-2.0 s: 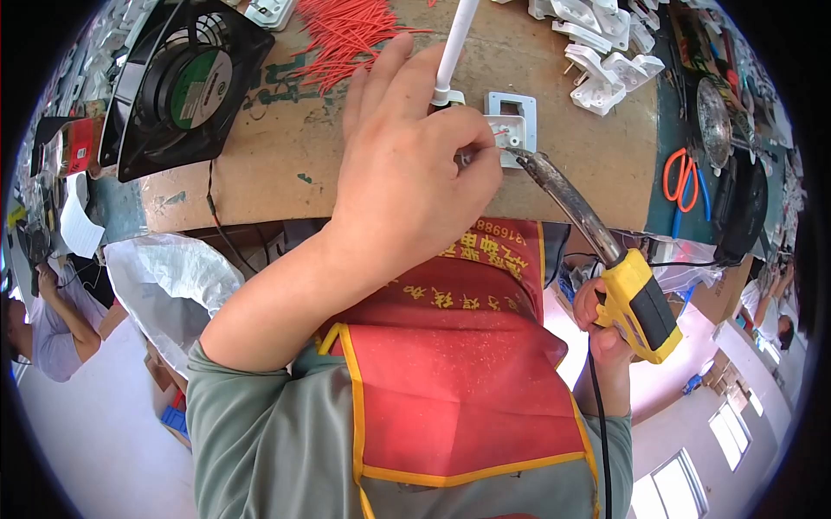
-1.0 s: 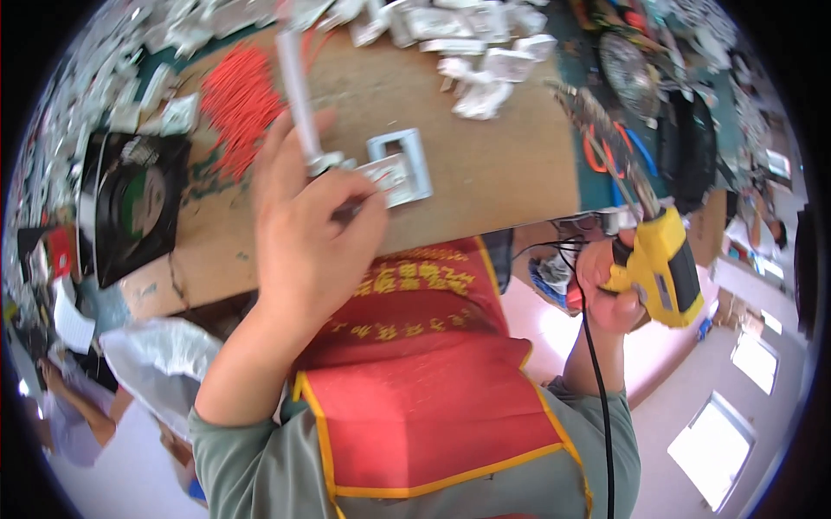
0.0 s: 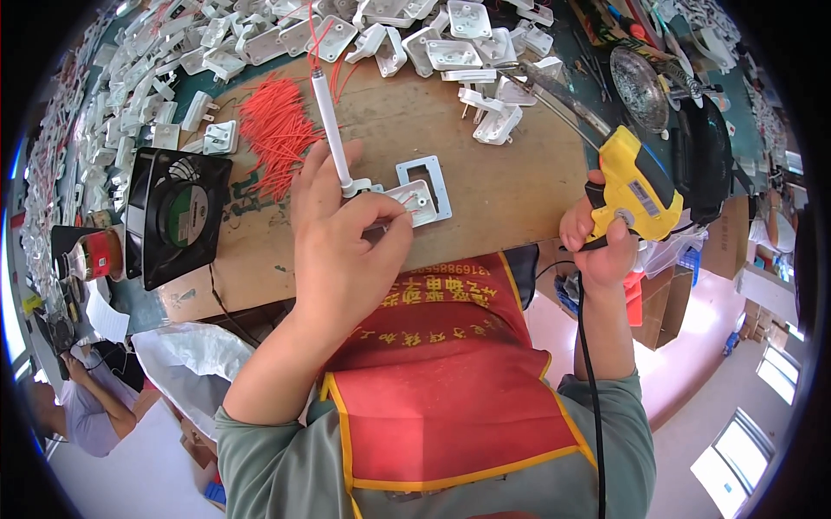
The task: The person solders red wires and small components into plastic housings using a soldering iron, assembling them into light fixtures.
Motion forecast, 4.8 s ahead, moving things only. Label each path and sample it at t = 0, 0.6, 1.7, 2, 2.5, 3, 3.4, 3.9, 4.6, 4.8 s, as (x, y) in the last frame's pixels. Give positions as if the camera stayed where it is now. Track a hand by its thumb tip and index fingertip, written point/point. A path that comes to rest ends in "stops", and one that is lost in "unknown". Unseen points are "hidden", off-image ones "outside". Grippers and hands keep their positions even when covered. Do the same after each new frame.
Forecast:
yellow soldering gun: (630, 175) (628, 172) (623, 159) (627, 161) (633, 163) (626, 163) (633, 165) (622, 153) (583, 133) (589, 136)
white plastic plug base: hidden hidden hidden hidden (395, 127) (420, 190) (403, 198) stops
left hand: (394, 220)/(390, 212) (399, 233)/(388, 185) (206, 383)/(184, 382) (321, 135)/(312, 114) (389, 151)/(377, 140) (416, 223)/(414, 209) (394, 151)/(393, 125) outside outside outside
right hand: (629, 226)/(590, 170) (621, 225)/(585, 168) (626, 201)/(589, 158) (628, 200)/(591, 159) (632, 207)/(589, 163) (627, 211)/(584, 162) (636, 207)/(592, 161) (621, 192)/(580, 150) (574, 179)/(550, 157) (580, 177)/(555, 152)

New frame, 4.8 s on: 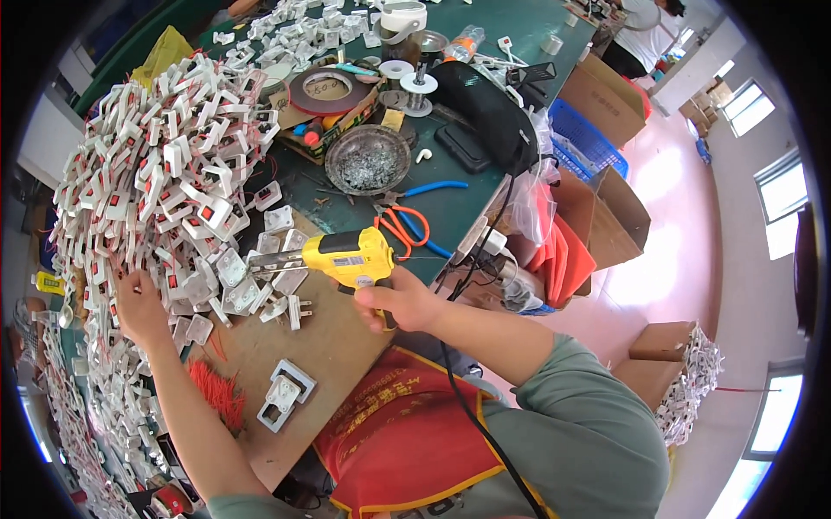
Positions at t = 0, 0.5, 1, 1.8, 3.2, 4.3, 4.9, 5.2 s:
yellow soldering gun: (344, 257) (338, 258) (358, 246) (362, 243) (365, 236) (365, 259) (380, 331) (375, 332)
white switch housing with tube: hidden hidden hidden (255, 393) (263, 411) (248, 405) (256, 409) (257, 408)
left hand: (141, 275)/(138, 276) (137, 277)/(134, 283) (139, 284)/(137, 289) (251, 410)/(243, 400) (245, 406)/(241, 399) (281, 405)/(275, 405) (286, 393)/(281, 396) (288, 393)/(282, 394)
right hand: (356, 293)/(338, 289) (351, 295)/(335, 292) (372, 285)/(347, 269) (377, 274)/(350, 263) (383, 264)/(352, 258) (385, 296)/(355, 276) (403, 375)/(384, 337) (396, 375)/(390, 347)

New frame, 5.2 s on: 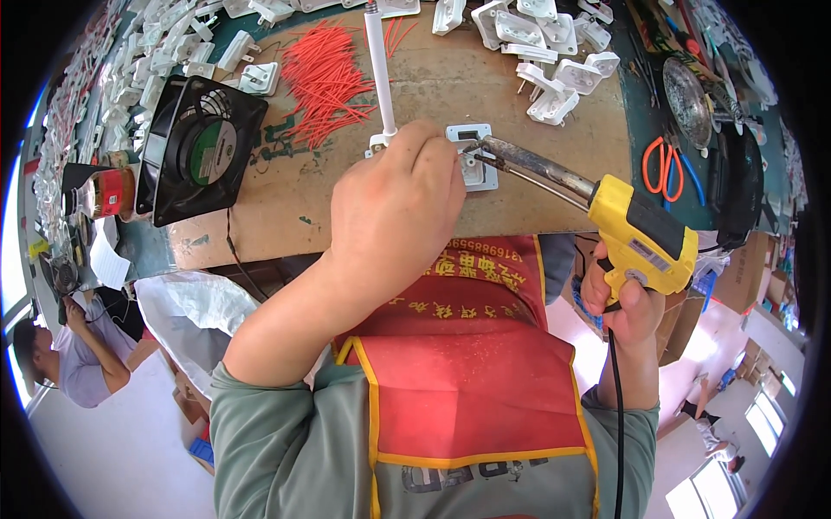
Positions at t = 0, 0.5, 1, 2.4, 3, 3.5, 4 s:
yellow soldering gun: (632, 228) (635, 228) (632, 228) (631, 227) (628, 230) (647, 234) (740, 235)
right hand: (637, 293)/(598, 245) (639, 294)/(602, 249) (637, 292)/(600, 252) (631, 289)/(599, 237) (626, 292)/(598, 230) (647, 304)/(609, 231) (714, 235)/(714, 214)

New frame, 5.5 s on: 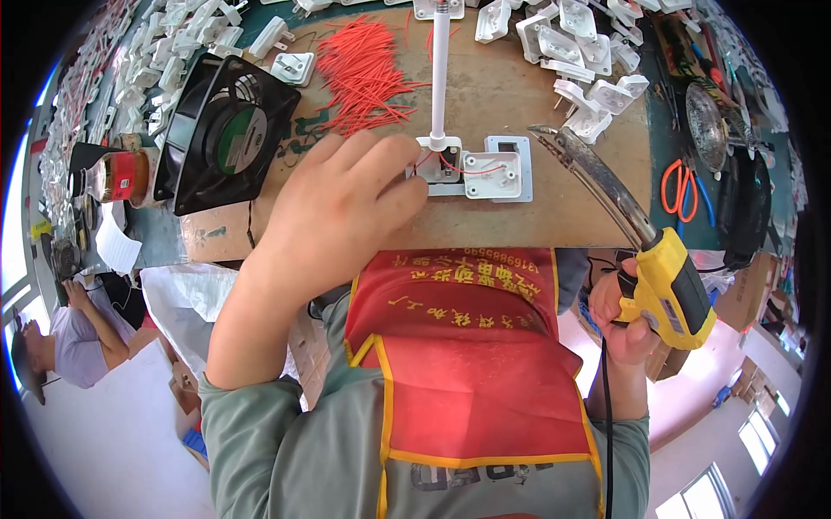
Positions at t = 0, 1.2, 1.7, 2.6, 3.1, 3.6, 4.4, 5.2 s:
yellow soldering gun: (662, 279) (617, 275) (613, 270) (618, 273) (627, 273) (639, 273) (649, 272) (648, 276)
left hand: (393, 205)/(410, 190) (419, 184)/(420, 173) stops
right hand: (644, 334)/(621, 251) (593, 344)/(579, 272) (597, 335)/(575, 277) (605, 336)/(576, 277) (614, 338)/(583, 264) (621, 336)/(592, 259) (629, 334)/(599, 260) (628, 336)/(600, 263)

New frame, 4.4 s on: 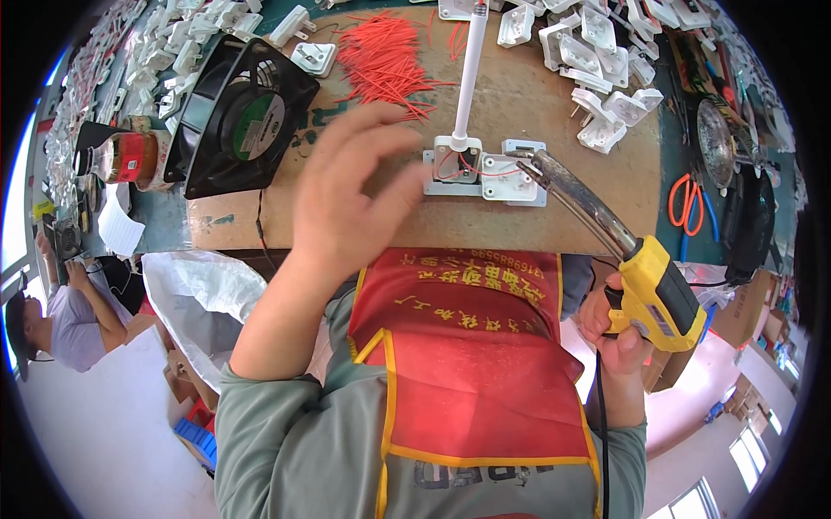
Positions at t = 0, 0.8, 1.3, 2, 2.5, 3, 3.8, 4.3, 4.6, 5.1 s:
yellow soldering gun: (656, 283) (654, 287) (629, 291) (620, 285) (624, 288) (620, 284) (653, 287) (668, 295) (654, 313) (636, 316)
short red wire: hidden hidden (454, 187) (442, 192) hidden hidden (444, 182) (458, 186) (502, 184) (512, 184)
left hand: (418, 169)/(416, 148) (387, 145)/(392, 131) (444, 194)/(443, 185) (445, 194)/(443, 190) unknown
right hand: (634, 342)/(606, 269) (633, 345)/(607, 271) (611, 355)/(586, 277) (595, 348)/(580, 289) (595, 347)/(581, 279) (596, 346)/(578, 288) (630, 347)/(607, 273) (645, 352)/(621, 281) (628, 365)/(617, 288) (606, 359)/(596, 321)

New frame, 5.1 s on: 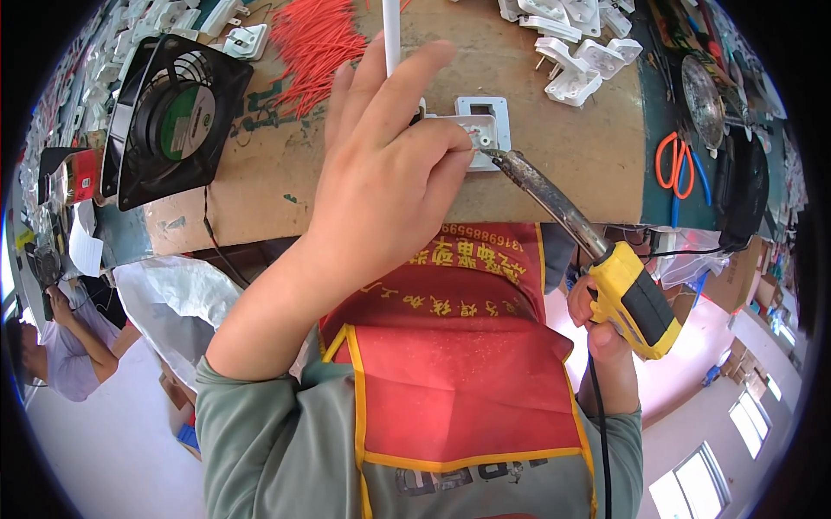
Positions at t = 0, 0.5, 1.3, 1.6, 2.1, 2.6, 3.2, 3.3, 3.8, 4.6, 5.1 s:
yellow soldering gun: (627, 289) (626, 288) (624, 286) (628, 289) (626, 283) (626, 284) (626, 285) (626, 291) (749, 275) (698, 177) (698, 178)
white switch housing with tube: (409, 112) (405, 105) (400, 68) (398, 67) (399, 67) (400, 67) (400, 80) (401, 82) (401, 92) stops
right hand: (596, 339)/(583, 296) (601, 340)/(584, 283) (599, 340)/(580, 273) (599, 349)/(588, 272) (599, 340)/(579, 273) (598, 338)/(582, 269) (598, 337)/(579, 282) (604, 343)/(586, 275) (721, 300)/(726, 232) (689, 218)/(652, 160) (688, 221)/(653, 158)

